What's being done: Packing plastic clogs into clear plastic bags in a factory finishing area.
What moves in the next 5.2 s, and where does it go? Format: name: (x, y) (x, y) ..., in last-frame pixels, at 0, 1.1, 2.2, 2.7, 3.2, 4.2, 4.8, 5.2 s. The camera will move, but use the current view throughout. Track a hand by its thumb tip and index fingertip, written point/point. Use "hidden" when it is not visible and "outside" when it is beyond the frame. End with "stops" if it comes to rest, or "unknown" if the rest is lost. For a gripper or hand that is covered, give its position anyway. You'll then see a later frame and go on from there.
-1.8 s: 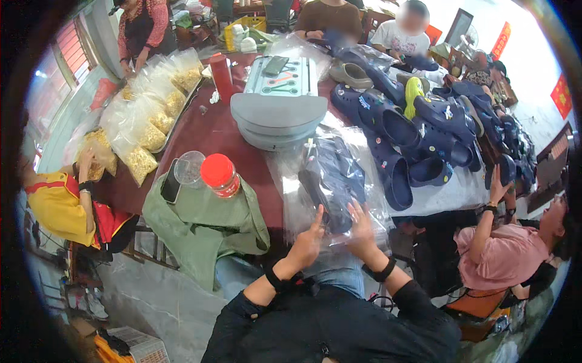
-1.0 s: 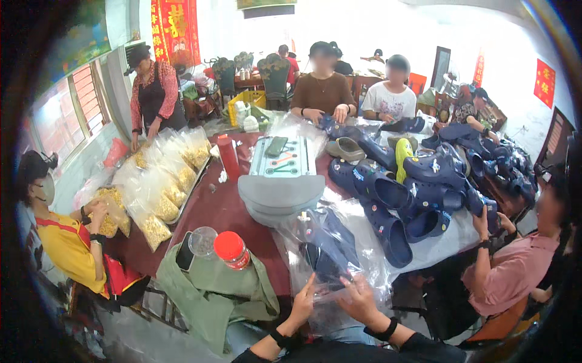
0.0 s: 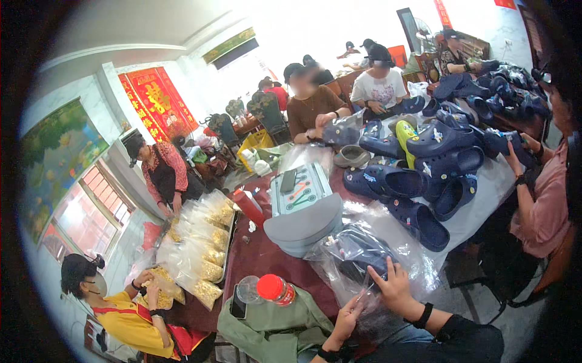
clear bag containing navy clogs: (360, 257) (356, 279) (281, 339) (263, 351) hidden hidden hidden hidden
green woven sack: (276, 327) (276, 329) (252, 337) (267, 329) (271, 328) stops
left hand: (362, 303)/(364, 291) (315, 345)/(297, 336) outside outside outside/(239, 360) outside/(266, 358) (348, 323)/(352, 311) (366, 309)/(368, 294)
right hand: (379, 286)/(370, 268) (413, 263)/(399, 264) (311, 336)/(307, 319) (279, 353)/(266, 340) (310, 362)/(301, 349) (320, 227)/(313, 216) (388, 293)/(384, 280) (436, 225)/(442, 212)

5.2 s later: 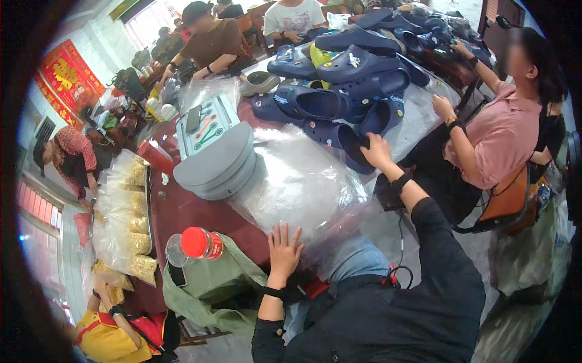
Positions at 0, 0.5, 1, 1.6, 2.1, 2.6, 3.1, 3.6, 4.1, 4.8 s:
navy clog with charms: (345, 146) (347, 148) (371, 186) (344, 195) (336, 175) (330, 172) (358, 225) (353, 229) (332, 223) (305, 222)
clear plastic bag: (302, 186) (302, 186) (302, 186) (302, 186) (302, 186) (302, 186) (295, 190) (294, 185) (289, 188) (295, 198)
left hand: (302, 245)/(299, 228) (305, 247)/(299, 229) (301, 239)/(291, 222) (310, 240)/(314, 223) (317, 244)/(316, 222) (316, 242)/(310, 223) (307, 231)/(296, 211) (303, 217)/(301, 208) (305, 209)/(300, 193) (309, 215)/(305, 195)
right hand: (361, 148)/(366, 134) (366, 146)/(367, 143) (406, 183)/(402, 182) (382, 192)/(374, 190) (367, 171)/(364, 171) (368, 173)/(363, 171) (395, 207)/(384, 204) (394, 214)/(383, 208) (380, 219)/(365, 204) (358, 232)/(340, 219)

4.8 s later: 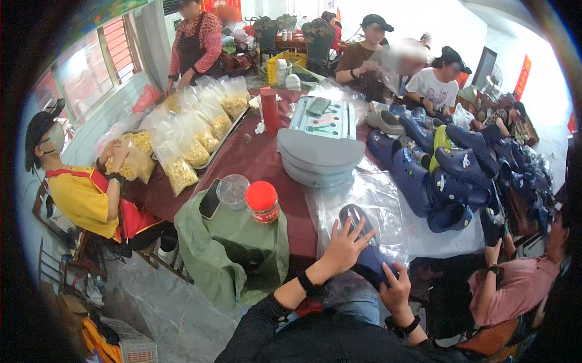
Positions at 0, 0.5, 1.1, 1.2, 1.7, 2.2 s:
navy clog with charms: (366, 246) (362, 227) (357, 214) (359, 214) (362, 222) (374, 221)
left hand: (364, 244)/(375, 228) (365, 246)/(377, 231) (366, 254)/(382, 237) (367, 255)/(383, 238) (370, 265)/(389, 250) (375, 271)/(391, 253)
right hand: (386, 282)/(385, 263) (375, 263)/(379, 250) (358, 257)/(362, 243) (358, 260)/(364, 244) (360, 268)/(369, 252) (368, 263)/(383, 249)

